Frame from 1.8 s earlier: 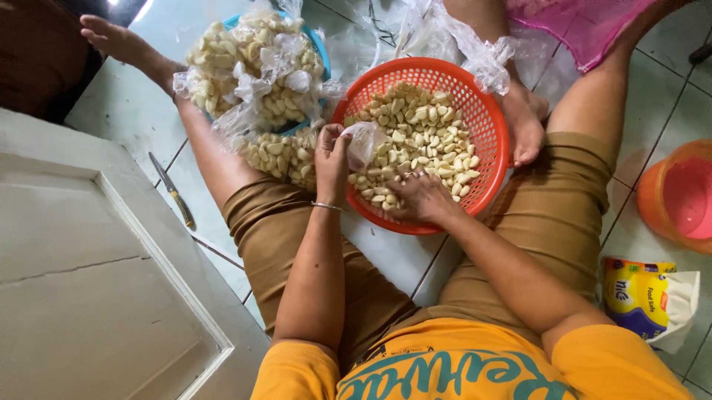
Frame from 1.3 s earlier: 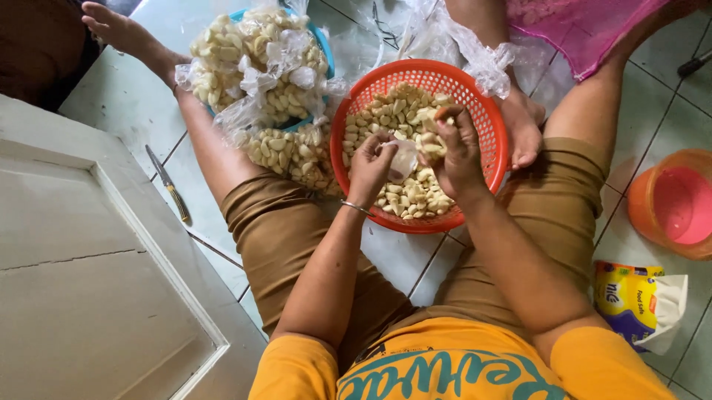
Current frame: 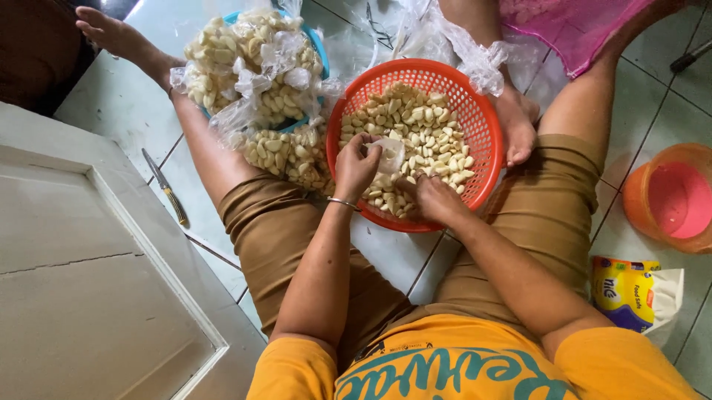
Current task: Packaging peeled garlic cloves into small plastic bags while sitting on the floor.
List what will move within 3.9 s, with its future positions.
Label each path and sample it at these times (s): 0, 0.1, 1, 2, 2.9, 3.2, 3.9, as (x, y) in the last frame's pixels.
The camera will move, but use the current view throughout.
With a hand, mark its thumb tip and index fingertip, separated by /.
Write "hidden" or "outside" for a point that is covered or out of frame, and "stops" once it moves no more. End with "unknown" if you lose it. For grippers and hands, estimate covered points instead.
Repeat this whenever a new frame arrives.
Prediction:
small clear plastic bag: (388, 156) (388, 153) (386, 148) (379, 145) (374, 149) (379, 144) (369, 145)
left hand: (378, 147)/(378, 141) (377, 146)/(376, 141) (373, 133)/(376, 129) (365, 130)/(367, 127) (370, 127)/(372, 125) (366, 128)/(370, 124) (358, 129)/(360, 124)
right hand: (411, 213)/(397, 184) (406, 210)/(395, 186) (388, 119)/(385, 113) (405, 210)/(403, 184) (378, 152)/(370, 146) (396, 135)/(378, 126) (408, 207)/(396, 198)

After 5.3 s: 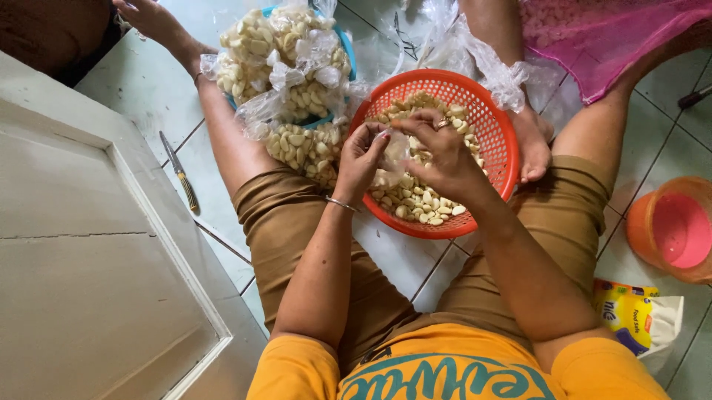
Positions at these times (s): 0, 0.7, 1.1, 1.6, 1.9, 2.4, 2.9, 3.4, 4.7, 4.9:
small clear plastic bag: (393, 154) (439, 151) (472, 152) (461, 172) (435, 188) (399, 147) (426, 173) (445, 182) (432, 176) (435, 182)
left hand: (387, 135)/(390, 131) (424, 178)/(422, 175) (441, 199)/(441, 190) (427, 197)/(419, 198) (425, 196)/(432, 171) (393, 152)/(404, 152) (412, 191)/(403, 185) (429, 181)/(433, 183) (420, 180)/(422, 170) (432, 194)/(430, 179)
right hand: (402, 162)/(391, 125) (578, 71)/(578, 57) (431, 164)/(421, 167) (615, 110)/(594, 93) (446, 198)/(446, 198) (409, 220)/(414, 219) (417, 192)/(415, 185) (434, 175)/(437, 176) (433, 181)/(431, 172) (437, 177)/(444, 155)

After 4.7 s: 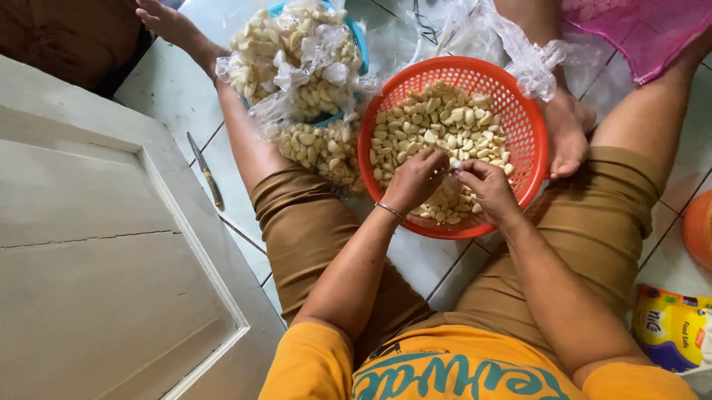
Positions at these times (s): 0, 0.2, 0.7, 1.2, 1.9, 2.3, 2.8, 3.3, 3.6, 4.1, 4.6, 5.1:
small clear plastic bag: (452, 172) (454, 179) (441, 177) (324, 110) stops
small clear plastic bag: hidden hidden hidden hidden (452, 115) (447, 150) (497, 138) (474, 138) (470, 130) (445, 130) (433, 141) (443, 149)
left hand: (443, 175)/(445, 164) (455, 189)/(452, 173) (433, 164)/(431, 168) (313, 109)/(298, 106) (459, 164)/(459, 127) (457, 167)/(433, 173) (428, 165)/(420, 156) (441, 160)/(430, 155) (446, 165)/(437, 164) (431, 146)/(433, 148) (426, 149)/(421, 140) (453, 161)/(441, 146)
right hand: (458, 176)/(456, 166) (462, 171)/(469, 148) (440, 181)/(442, 173) (470, 159)/(473, 143) (469, 168)/(468, 155) (461, 169)/(474, 137) (599, 106)/(600, 113) (459, 159)/(462, 160) (454, 166)/(462, 166) (464, 154)/(469, 130) (456, 154)/(455, 142) (458, 148)/(451, 138)

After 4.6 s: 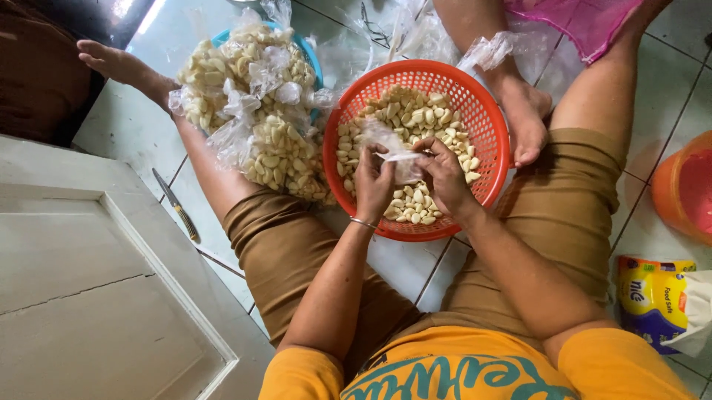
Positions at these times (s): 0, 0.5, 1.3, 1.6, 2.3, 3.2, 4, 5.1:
small clear plastic bag: (394, 151) (403, 158) (400, 169) (388, 167) (383, 165) (402, 169) (394, 163) (382, 157)
left hand: (389, 159)/(383, 151) (415, 168)/(401, 155) (386, 170)/(383, 155) (381, 158)/(378, 148) (368, 154)/(368, 144) (397, 150)/(399, 150) (385, 148)/(387, 145) (369, 143)/(371, 140)
right hand: (417, 161)/(415, 149) (419, 155)/(409, 146) (415, 176)/(407, 140) (418, 161)/(423, 136) (406, 204)/(406, 186) (402, 151)/(410, 141) (404, 164)/(403, 145) (429, 183)/(421, 177)

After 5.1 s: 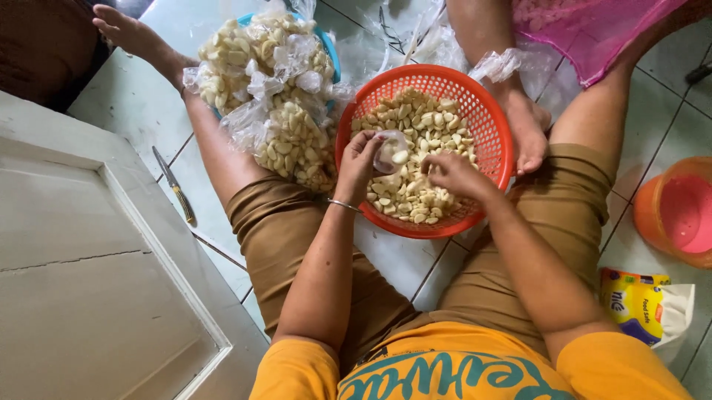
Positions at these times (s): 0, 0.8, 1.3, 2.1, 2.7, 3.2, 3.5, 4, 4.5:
small clear plastic bag: (390, 152) (397, 152) (411, 158) (383, 150) (386, 155) (384, 161) (388, 153) (395, 151) (378, 141)
left hand: (379, 136)/(381, 134) (386, 136)/(389, 134) (411, 157)/(402, 144) (368, 137)/(369, 130) (377, 139)/(377, 136) (377, 135)/(380, 134) (376, 135)/(379, 134) (378, 135)/(382, 133) (360, 129)/(363, 126)
right hand: (433, 182)/(425, 176) (409, 148)/(407, 129) (421, 160)/(423, 143) (404, 185)/(406, 159) (429, 177)/(417, 171) (394, 161)/(375, 156) (407, 141)/(389, 130) (406, 131)/(413, 113) (408, 215)/(398, 193)

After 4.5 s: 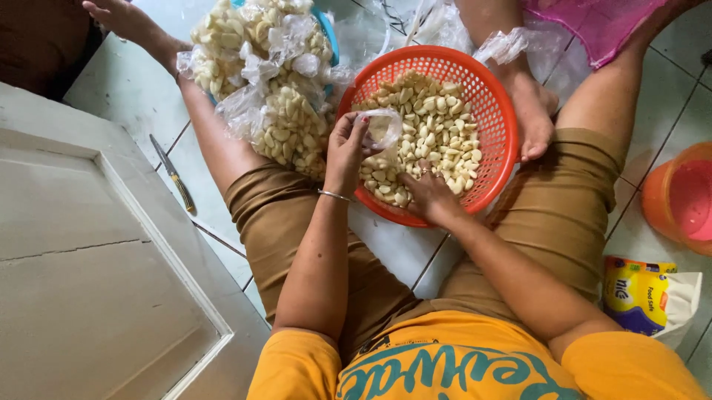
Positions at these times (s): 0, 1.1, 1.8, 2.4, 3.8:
small clear plastic bag: (382, 130) (385, 134) (382, 134) (387, 142) (393, 146)
left hand: (363, 117)/(366, 114) (368, 112)/(373, 112) (364, 116)/(369, 114) (373, 118)/(379, 116) (405, 156)/(389, 101)
right hand: (411, 206)/(401, 184) (410, 126)/(415, 114) (421, 199)/(413, 193) (389, 146)/(378, 135) (406, 139)/(398, 126)

